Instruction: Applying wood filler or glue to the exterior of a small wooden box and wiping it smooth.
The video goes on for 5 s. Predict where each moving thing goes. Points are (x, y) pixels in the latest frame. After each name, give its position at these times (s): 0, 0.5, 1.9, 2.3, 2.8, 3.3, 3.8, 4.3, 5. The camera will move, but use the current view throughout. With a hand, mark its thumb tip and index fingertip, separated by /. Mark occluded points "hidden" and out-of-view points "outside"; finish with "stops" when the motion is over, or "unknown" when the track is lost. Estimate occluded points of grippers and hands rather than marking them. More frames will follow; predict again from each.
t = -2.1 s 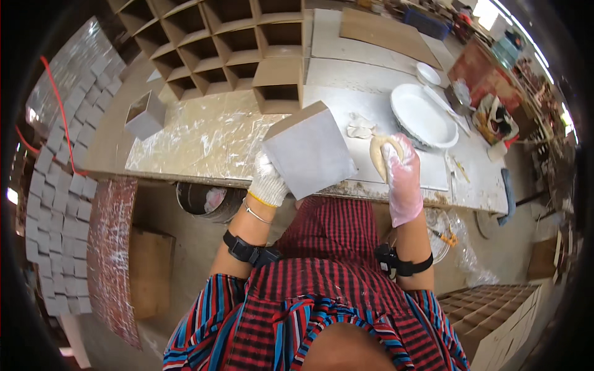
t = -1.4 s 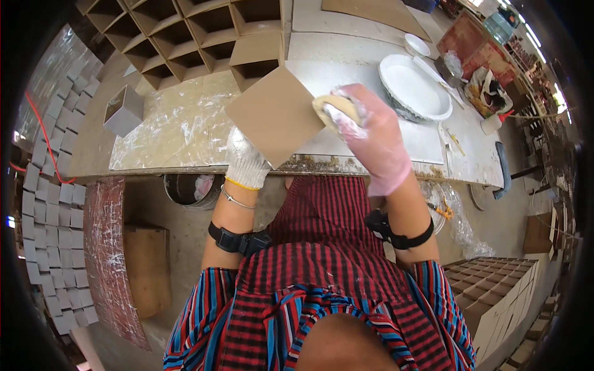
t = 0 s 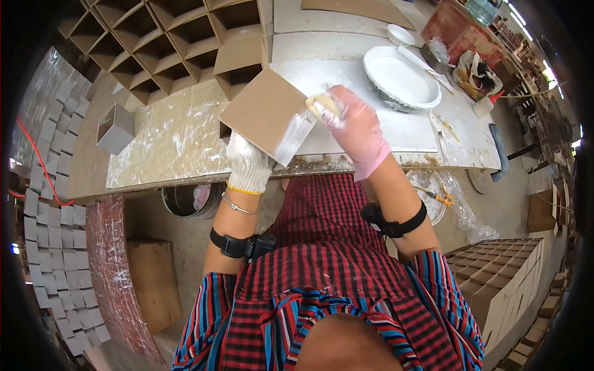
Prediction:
small wooden box: (267, 117) (271, 118) (299, 146) (306, 150) (312, 153) (303, 138) (303, 138) (299, 140) (306, 154)
yellowish applicator sponge: (322, 107) (335, 105) (327, 89) (312, 107) (288, 104) (280, 190) (277, 184) (299, 173) (331, 102)
left hand: (238, 111)/(261, 95) (239, 109)/(265, 93) (278, 141)/(286, 130) (283, 137)/(302, 133) (284, 135)/(302, 130) (269, 131)/(292, 121) (277, 138)/(293, 127) (275, 132)/(297, 127) (272, 133)/(291, 127)
right hand: (318, 112)/(324, 99) (325, 110)/(331, 97) (319, 97)/(318, 76) (309, 115)/(308, 91) (292, 108)/(290, 83) (293, 188)/(283, 177) (290, 188)/(277, 173) (305, 175)/(297, 162) (322, 115)/(327, 97)

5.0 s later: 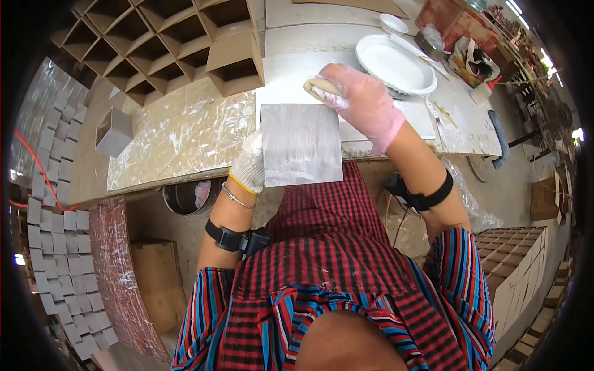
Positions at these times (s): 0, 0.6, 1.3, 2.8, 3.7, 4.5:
small wooden box: (301, 145) (294, 129) (309, 150) (282, 135) (266, 111) (263, 106)
yellowish applicator sponge: (322, 90) (285, 175) (292, 74) (340, 97) (264, 151) (296, 119)
left hand: (265, 125)/(285, 118) (266, 124)/(289, 121) (280, 132)/(292, 123) (240, 123)/(263, 106) (248, 104)/(264, 93) (236, 97)/(257, 84)
right hand: (313, 103)/(317, 85) (297, 165)/(284, 154) (295, 82)/(292, 66) (347, 89)/(336, 79) (267, 155)/(269, 142) (296, 119)/(296, 101)

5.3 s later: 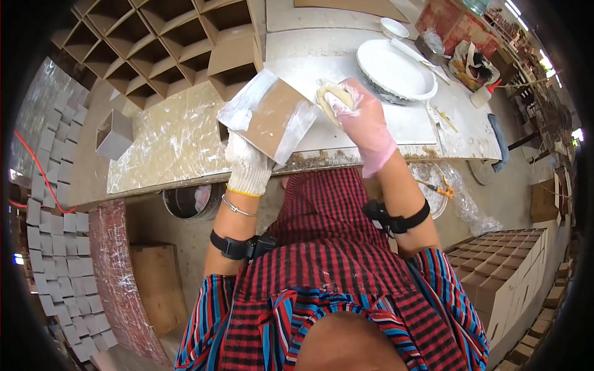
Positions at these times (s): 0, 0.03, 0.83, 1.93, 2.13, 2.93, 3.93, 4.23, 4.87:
small wooden box: (269, 117) (270, 116) (292, 139) (297, 145) (293, 132) (286, 134) (295, 140) (299, 145) (288, 136)
yellowish applicator sponge: (331, 100) (331, 102) (314, 90) (291, 115) (285, 181) (293, 171) (286, 143) (289, 124) (321, 133)
left hand: (238, 103)/(265, 89) (237, 104)/(265, 90) (256, 122)/(287, 107) (267, 128)/(290, 115) (274, 125)/(290, 114) (252, 122)/(280, 112) (255, 124)/(286, 118) (263, 116)/(297, 109) (247, 119)/(274, 107)
right hand: (322, 108)/(326, 95) (322, 108)/(325, 95) (313, 96)/(310, 81) (294, 127)/(285, 108) (291, 178)/(280, 167) (297, 173)/(293, 160) (291, 149)/(282, 137) (298, 134)/(285, 117) (322, 143)/(317, 128)

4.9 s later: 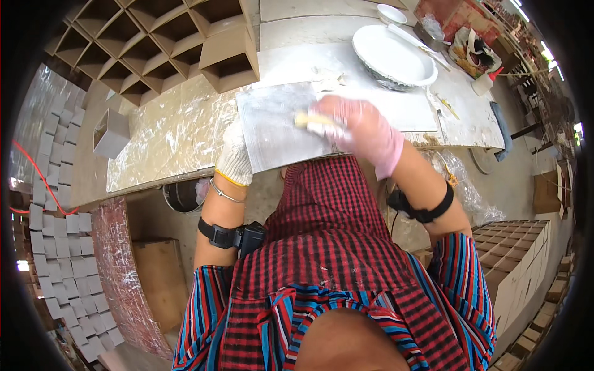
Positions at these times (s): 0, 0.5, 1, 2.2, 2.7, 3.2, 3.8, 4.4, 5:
small wooden box: (281, 126) (271, 124) (294, 138) (306, 148) (297, 146) (289, 140) (292, 147) (258, 115) (207, 141)
yellowish applicator sponge: (314, 122) (314, 156) (314, 99) (284, 71) (301, 65) (314, 104) (310, 73) (350, 103) (298, 107)
left hand: (238, 111)/(265, 97) (227, 116)/(249, 103) (251, 123)/(273, 111) (281, 138)/(292, 126) (265, 126)/(284, 120) (242, 123)/(268, 110) (257, 129)/(277, 121) (275, 154)/(277, 130) (239, 165)/(240, 132)
right hand: (315, 132)/(309, 116) (317, 159)/(311, 147) (316, 103)/(315, 82) (282, 76)/(280, 57) (301, 74)/(300, 54) (319, 111)/(314, 90) (308, 82)/(303, 64) (351, 96)/(348, 87) (294, 104)/(294, 91)

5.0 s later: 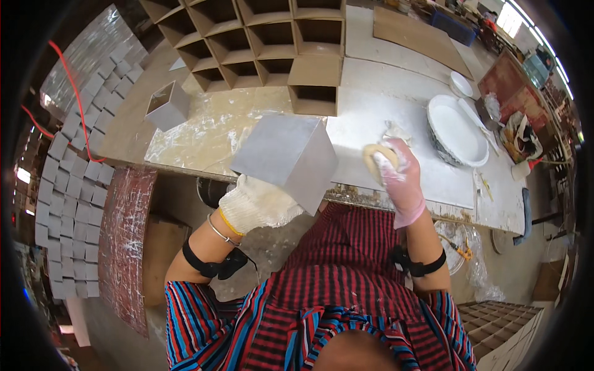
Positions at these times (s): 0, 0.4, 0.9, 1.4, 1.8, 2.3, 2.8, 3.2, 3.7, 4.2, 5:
small wooden box: (288, 160) (294, 168) (262, 162) (184, 141) (158, 141) (164, 124) (156, 134) stops
yellowish applicator sponge: (377, 160) (368, 114) (368, 164) (367, 170) (364, 174) (361, 175) (363, 175) (358, 175) (357, 168) (464, 140) (463, 134)
small wooden box: (314, 86) (314, 86) (314, 86) (314, 86) (314, 86) (314, 86) (314, 86) (314, 86) (312, 79) (339, 120) (377, 156)
left hand: (309, 193)/(321, 164) (306, 203)/(323, 182) (285, 192)/(281, 185) (187, 119)/(200, 137) (162, 119)/(160, 133) (167, 105)/(167, 114) (151, 115)/(146, 123) (256, 117)/(251, 104) (334, 92)/(326, 95) (312, 128)/(314, 127) (334, 144)/(350, 137)
right hand: (375, 156)/(378, 144) (364, 115)/(372, 103) (366, 161)/(365, 155) (366, 164)/(364, 158) (361, 170)/(364, 164) (359, 170)/(362, 166) (360, 171)/(363, 165) (358, 176)/(358, 165) (355, 168)/(355, 162) (465, 144)/(471, 130) (466, 135)/(467, 127)

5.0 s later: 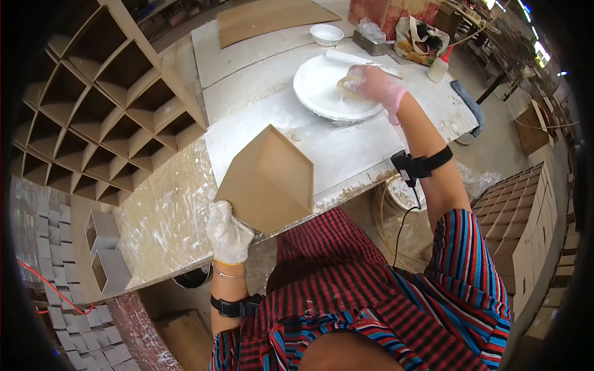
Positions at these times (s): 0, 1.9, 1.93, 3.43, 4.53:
yellowish applicator sponge: (348, 85) (243, 160) (247, 158) (231, 165) (258, 206)
small wooden box: (266, 181) (249, 172) (249, 172) (245, 187) (250, 183)
left hand: (219, 204)/(231, 184) (205, 183)/(213, 171) stops
right hand: (351, 85)/(349, 74) (247, 173)/(235, 155) (250, 169)/(238, 153) (230, 179)/(228, 152) (271, 215)/(247, 206)

